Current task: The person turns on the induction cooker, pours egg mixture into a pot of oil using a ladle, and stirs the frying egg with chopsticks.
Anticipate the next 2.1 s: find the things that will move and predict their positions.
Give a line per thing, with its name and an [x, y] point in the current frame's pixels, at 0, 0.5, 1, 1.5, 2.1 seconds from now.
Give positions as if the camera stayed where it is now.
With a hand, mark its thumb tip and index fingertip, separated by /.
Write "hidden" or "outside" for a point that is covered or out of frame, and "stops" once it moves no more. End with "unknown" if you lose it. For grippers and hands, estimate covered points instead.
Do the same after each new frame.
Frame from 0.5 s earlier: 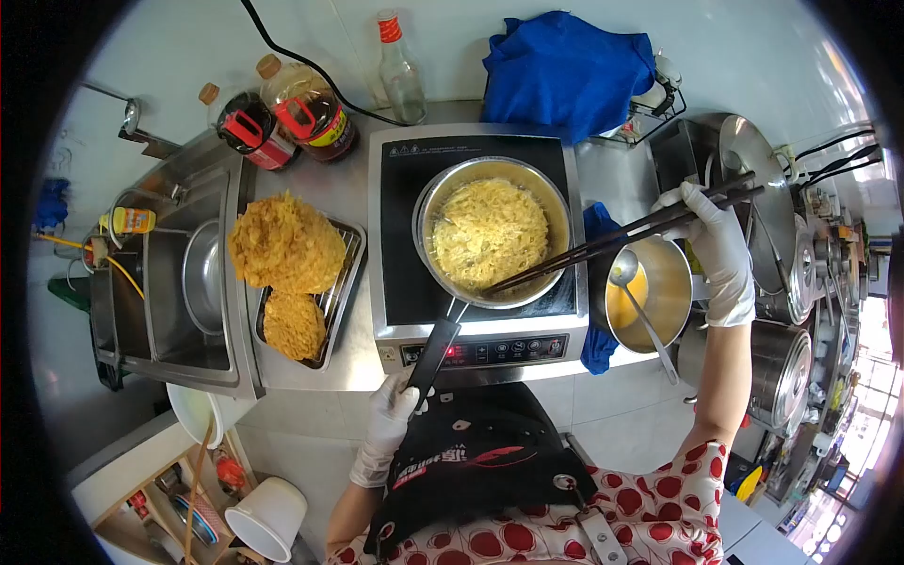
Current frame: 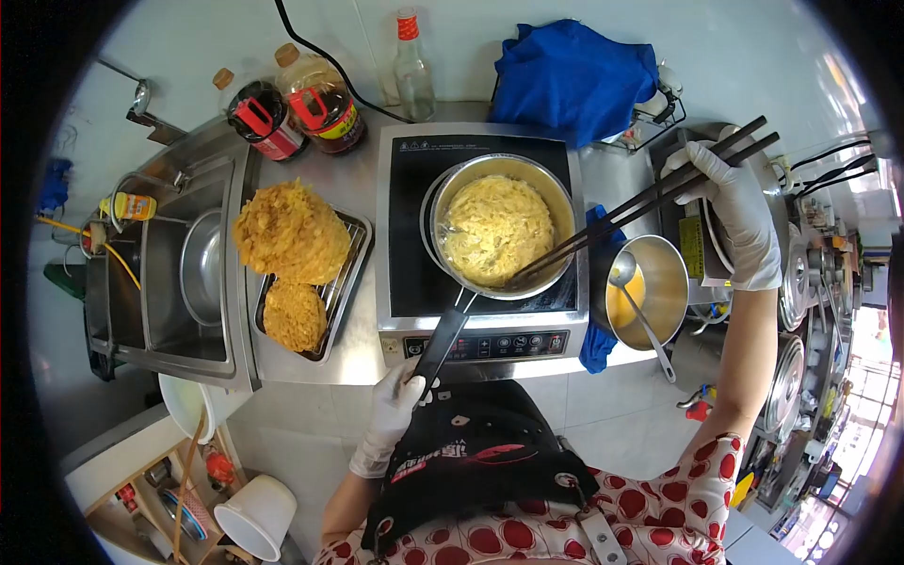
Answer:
pair of long dark chopsticks: [643, 205] [614, 277] [581, 311] [571, 334] [609, 341]
round pale yellow fried egg: [494, 229] [494, 248] [496, 256] [497, 261] [495, 254]
right hand: [691, 144]/[678, 156] [678, 319]/[673, 303] [594, 340]/[597, 322] [593, 372]/[593, 352] [623, 381]/[628, 366]

